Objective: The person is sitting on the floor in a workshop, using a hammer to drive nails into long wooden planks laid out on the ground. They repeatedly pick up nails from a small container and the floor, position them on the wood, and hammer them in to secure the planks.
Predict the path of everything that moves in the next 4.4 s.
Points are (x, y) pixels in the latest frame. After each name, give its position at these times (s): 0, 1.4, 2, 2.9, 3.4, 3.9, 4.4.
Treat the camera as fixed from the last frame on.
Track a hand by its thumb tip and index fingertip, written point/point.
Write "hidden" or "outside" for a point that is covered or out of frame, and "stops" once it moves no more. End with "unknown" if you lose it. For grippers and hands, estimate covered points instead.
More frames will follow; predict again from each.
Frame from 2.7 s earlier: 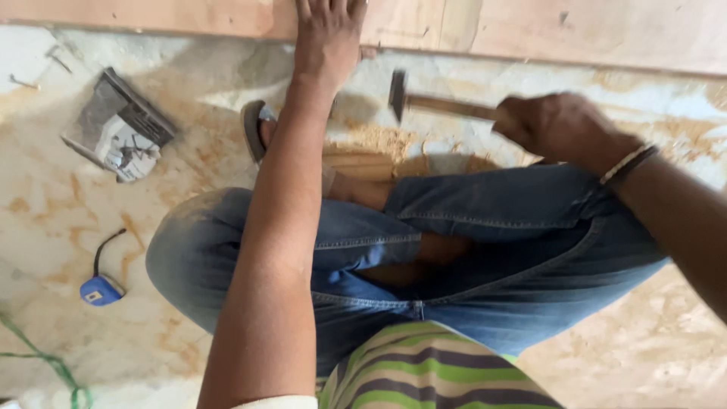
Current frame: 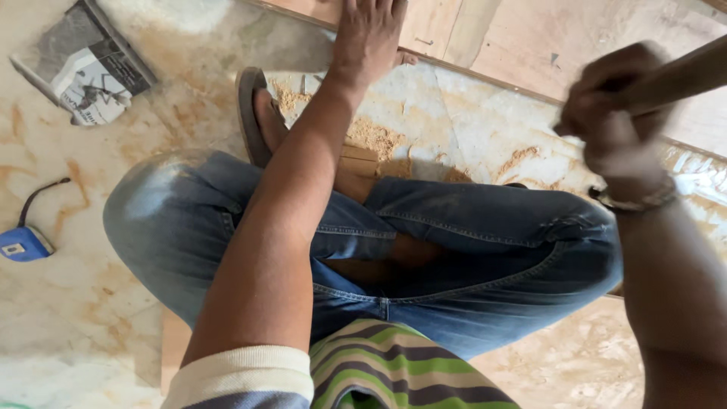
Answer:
hammer with wooden handle: (676, 77) (490, 45) (569, 49) (516, 27) (522, 39) (539, 41) (541, 39)
right hand: (553, 88)/(549, 103) (522, 80)/(522, 86) (526, 69)/(521, 77) (526, 76)/(536, 76) (524, 85)/(523, 86) (530, 92)/(532, 95) (529, 90)/(535, 94)

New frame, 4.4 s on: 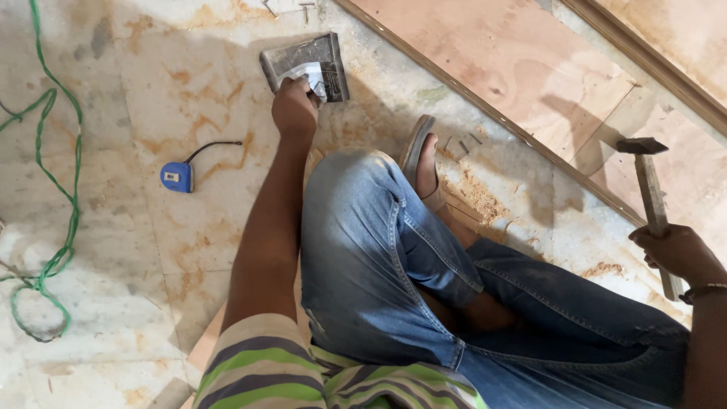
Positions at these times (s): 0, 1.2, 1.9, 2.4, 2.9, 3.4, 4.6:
hammer with wooden handle: (652, 199) (633, 183) (723, 179) (699, 187) (677, 161) (684, 189) (700, 183)
bunch of dark metal nails: (311, 91) outside (634, 135) (656, 174) stops
small handful of metal nails: hidden hidden hidden hidden hidden (270, 116) (351, 74)
left hand: (317, 98)/(307, 87) outside (637, 138)/(616, 144) (648, 145)/(639, 146) (419, 33)/(405, 53) (273, 114)/(265, 110) (359, 86)/(354, 77)
right hand: (632, 238)/(635, 242) (618, 222)/(623, 227) (692, 204)/(686, 203) (677, 204)/(672, 204) (659, 204)/(655, 203) (649, 229)/(651, 230) (676, 214)/(673, 211)

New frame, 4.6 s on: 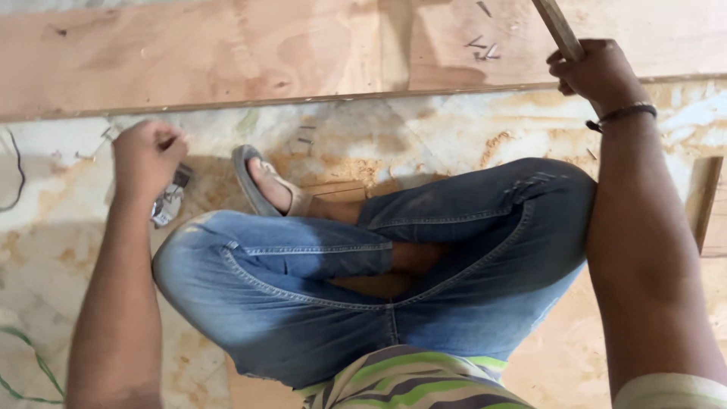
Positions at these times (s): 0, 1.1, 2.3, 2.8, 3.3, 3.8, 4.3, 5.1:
hammer with wooden handle: (557, 25) (595, 88) (566, 91) (562, 83) (554, 85) (552, 94) (555, 100) (557, 117)
small handful of metal nails: (176, 140) (318, 141) (315, 127) (320, 126) (338, 137) (468, 73) hidden hidden
left hand: (190, 144)/(183, 140) (326, 141)/(321, 140) (303, 127)/(305, 126) (307, 127)/(309, 131) (333, 143)/(328, 136) (469, 82)/(456, 82) (535, 57)/(522, 54) (393, 130)/(384, 127)
right hand: (556, 67)/(554, 65) (578, 100)/(578, 96) (546, 130)/(555, 141) (542, 128)/(550, 137) (539, 125)/(547, 134) (543, 131)/(550, 143) (550, 139)/(557, 147) (542, 156)/(547, 165)

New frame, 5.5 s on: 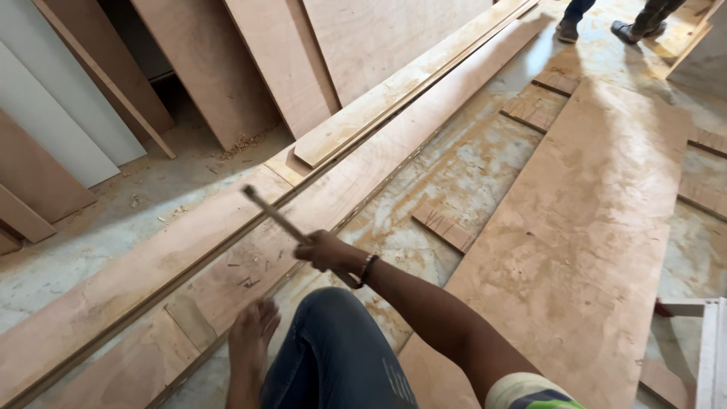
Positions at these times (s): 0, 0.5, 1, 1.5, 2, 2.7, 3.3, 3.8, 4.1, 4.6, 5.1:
hammer with wooden handle: (290, 227) (257, 238) (475, 206) (464, 184) (464, 195) (474, 193) (476, 202) (480, 194) stops
left hand: (246, 310)/(260, 303) (232, 303)/(235, 290) (247, 292)/(247, 284) (318, 232)/(306, 232) (317, 226)/(309, 227) (303, 233)/(306, 237) (326, 251)/(311, 254) (322, 237)/(314, 236) (329, 238)/(320, 238) (324, 252)/(317, 254) (328, 239)/(319, 238)
right hand: (295, 255)/(301, 257) (285, 267)/(284, 261) (472, 226)/(471, 228) (485, 222)/(494, 213) (481, 239)/(492, 231) (477, 245)/(490, 230) (480, 246)/(494, 230) (414, 170)/(414, 166) (342, 193)/(342, 192) (345, 199)/(347, 202) (361, 215)/(365, 215)

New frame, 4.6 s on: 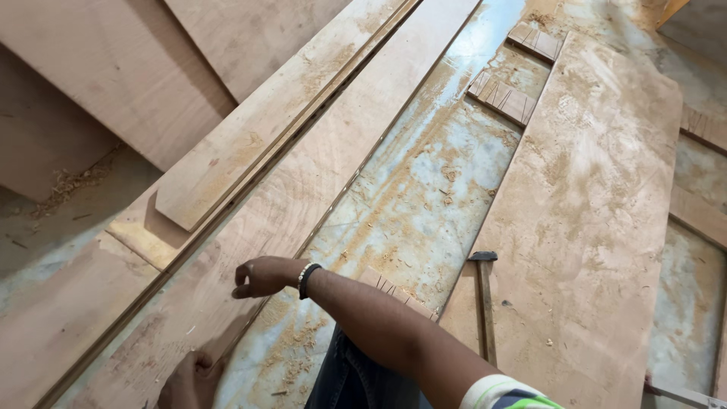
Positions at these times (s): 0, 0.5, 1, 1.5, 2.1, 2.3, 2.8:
left hand: (220, 359)/(208, 363) (218, 357)/(202, 360) (219, 356)/(206, 354) (215, 361)/(199, 365) (286, 253)/(268, 253) (295, 242)/(278, 241) (297, 242)/(276, 241)
right hand: (235, 297)/(244, 287) (271, 306)/(279, 298) (246, 321)/(258, 302) (259, 261)/(262, 257) (389, 134)/(386, 136) (392, 122)/(387, 123) (384, 126)/(376, 138)

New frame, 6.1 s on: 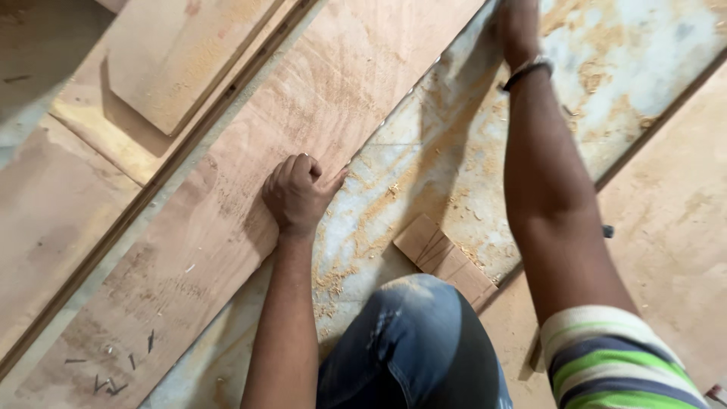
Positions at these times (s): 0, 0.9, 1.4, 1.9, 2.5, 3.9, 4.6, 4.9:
hammer with wooden handle: (607, 233) (565, 292) (371, 288) (275, 299) (278, 298) (273, 295) stops
left hand: (345, 172)/(314, 174) (216, 292)/(212, 286) (190, 287)/(208, 281) (239, 245)/(251, 239) (238, 261)/(251, 250) (205, 268)/(228, 284) (222, 271)/(232, 265) (213, 265)/(234, 271)
right hand: outside (588, 261)/(571, 261) (335, 260)/(325, 257) (238, 285)/(253, 269) (241, 289)/(250, 259) (237, 279)/(252, 246) stops

